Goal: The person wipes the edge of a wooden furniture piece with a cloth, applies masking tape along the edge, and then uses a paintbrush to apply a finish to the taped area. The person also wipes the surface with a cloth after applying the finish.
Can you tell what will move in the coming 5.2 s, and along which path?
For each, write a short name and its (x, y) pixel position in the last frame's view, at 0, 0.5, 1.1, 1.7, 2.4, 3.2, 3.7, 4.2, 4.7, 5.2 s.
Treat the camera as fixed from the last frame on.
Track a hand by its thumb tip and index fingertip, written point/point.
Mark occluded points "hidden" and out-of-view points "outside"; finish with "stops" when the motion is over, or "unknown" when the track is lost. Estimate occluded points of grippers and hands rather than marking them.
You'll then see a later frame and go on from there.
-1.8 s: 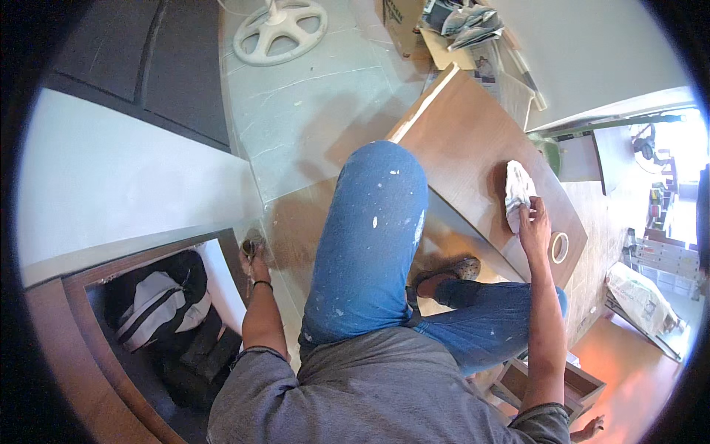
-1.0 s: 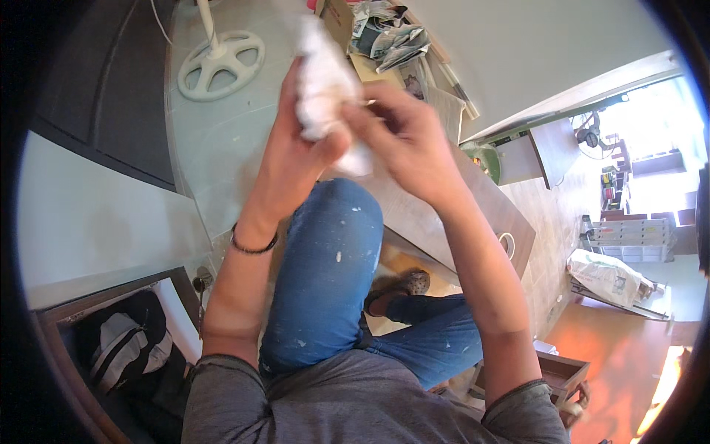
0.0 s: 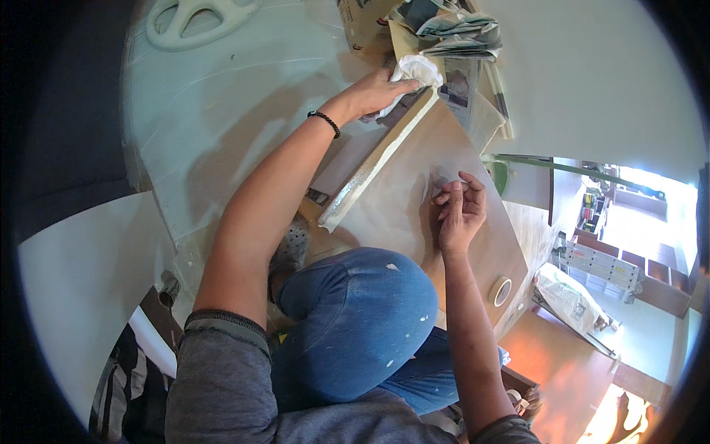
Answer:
stained white round cloth: (415, 75) (411, 81) (395, 92) (367, 121) (323, 175) (251, 225) (335, 121) (414, 79) (406, 92) (368, 139)
left hand: (420, 86)/(410, 85) (418, 92)/(412, 93) (401, 103)/(395, 106) (372, 128)/(368, 130) (327, 181)/(332, 173) (234, 203)/(249, 181) (343, 108)/(341, 98) (413, 81)/(411, 72) (405, 94)/(404, 86) (361, 139)/(362, 128)

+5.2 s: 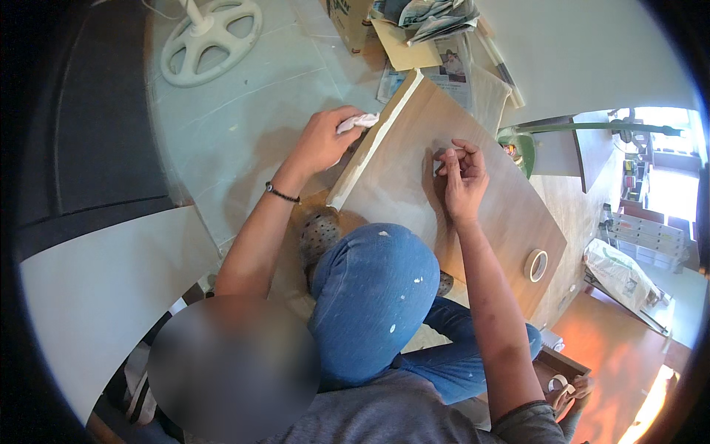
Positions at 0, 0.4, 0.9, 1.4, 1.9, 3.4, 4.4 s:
stained white round cloth: (355, 124) (315, 184) (220, 248) (483, 240) (495, 229) (488, 233) (488, 233)
used strip of masking tape: (375, 139) (375, 139) (375, 139) (375, 139) (375, 139) (363, 111) (357, 110)
left hand: (361, 129)/(362, 119) (316, 189)/(320, 172) (197, 234)/(209, 190) (507, 210)/(492, 196) (477, 246)/(494, 217) (328, 197)/(328, 193) (323, 190)/(320, 183)
right hand: (448, 149)/(451, 143) (446, 148)/(449, 141) (489, 149)/(490, 129) (580, 218)/(572, 198) (581, 212)/(571, 194) (589, 234)/(584, 216) (588, 235)/(580, 217)

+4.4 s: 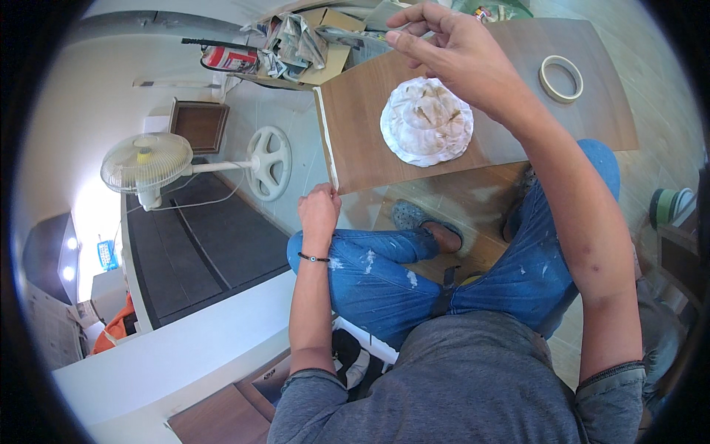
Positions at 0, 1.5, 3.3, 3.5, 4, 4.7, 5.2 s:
used strip of masking tape: (325, 139) (273, 92) (462, 4) (461, 15) (458, 20) (459, 9) (453, 19)
left hand: (335, 196)/(331, 194) (224, 100)/(219, 99) outside (454, 6)/(454, 4) outside/(450, 0) outside/(457, 4) outside/(449, 0)
right hand: (393, 37)/(395, 32) (385, 30)/(393, 22) (461, 183)/(450, 151) (462, 175)/(448, 140) (465, 165)/(455, 136) (452, 162)/(443, 137) (436, 177)/(424, 165)

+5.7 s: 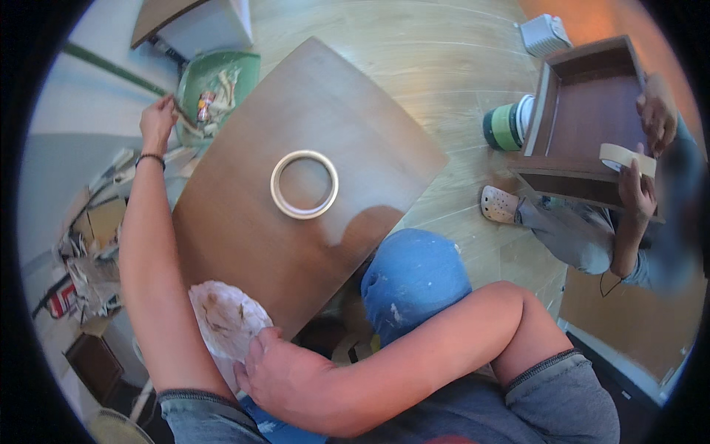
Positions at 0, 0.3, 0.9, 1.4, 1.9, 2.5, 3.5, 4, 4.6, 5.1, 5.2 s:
roll of masking tape: (304, 184) (304, 184) (304, 184) (304, 184) (304, 184) (304, 184) (304, 184) (304, 184) (249, 358) (290, 420) (295, 415)
left hand: (172, 99)/(173, 95) (154, 99)/(154, 98) (152, 94)/(143, 93) (144, 321)/(136, 291) (324, 432)/(298, 414) (342, 410)/(322, 392) (347, 417)/(328, 399) (341, 415)/(322, 397) (297, 416)/(266, 408) (314, 414)/(304, 417) (334, 411)/(321, 415)
right hand: (276, 388)/(247, 363) (291, 397)/(257, 372) (293, 396)/(262, 371) (364, 406)/(339, 389) (385, 384)/(360, 365) (344, 329)/(312, 292) (365, 349)/(336, 327) (296, 291)/(291, 260) (271, 364)/(268, 345) (318, 420)/(293, 407) (330, 409)/(301, 408)

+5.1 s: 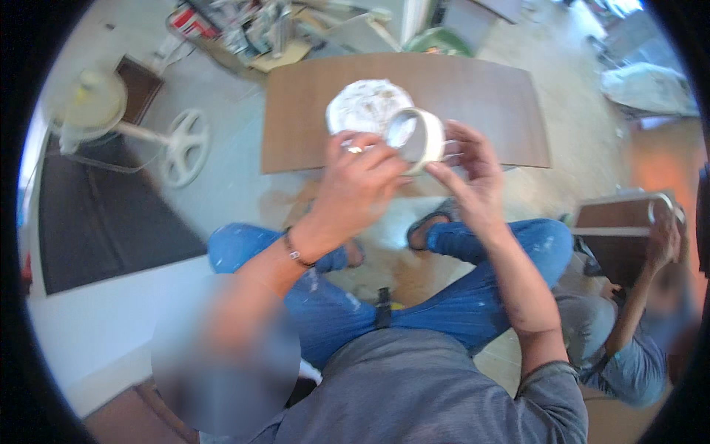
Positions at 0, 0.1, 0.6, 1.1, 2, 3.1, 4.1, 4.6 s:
roll of masking tape: (414, 141) (416, 148) (418, 221) (414, 227) (411, 232) (402, 230) (403, 229) (405, 237)
left hand: (400, 182)/(402, 167) (420, 193)/(416, 179) (419, 265)/(414, 254) (411, 264)/(410, 252) (402, 269)/(405, 260) (387, 263)/(391, 249) (398, 266)/(399, 253) (396, 276)/(398, 262)
right hand: (428, 166)/(442, 130) (435, 177)/(441, 138) (434, 276)/(444, 227) (430, 179)/(434, 164) (415, 78)/(426, 79) (409, 256)/(422, 229) (428, 240)/(431, 227) (432, 249)/(431, 235)

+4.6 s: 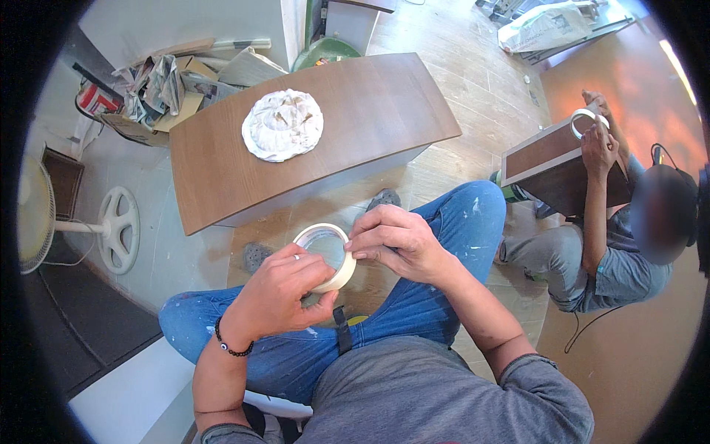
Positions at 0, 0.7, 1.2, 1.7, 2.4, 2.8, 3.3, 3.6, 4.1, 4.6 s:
roll of masking tape: (324, 256) (321, 257) (317, 252) (318, 252) (319, 248) (322, 246) (240, 194) (251, 191) (258, 184) (253, 182)
left hand: (332, 296)/(328, 283) (330, 297)/(326, 282) (323, 291)/(320, 276) (324, 293)/(322, 274) (331, 285)/(327, 268) (338, 280)/(329, 261) (249, 210)/(255, 180) (264, 207)/(277, 187) (267, 207)/(289, 183) (260, 207)/(284, 183)
right hand: (358, 258)/(350, 246) (361, 255)/(358, 245) (356, 254)/(352, 235) (353, 253)/(352, 243) (358, 256)/(364, 236) (366, 238)/(367, 234) (493, 117)/(493, 118) (468, 120)/(470, 122) (466, 130)/(467, 133) (462, 131)/(463, 132)

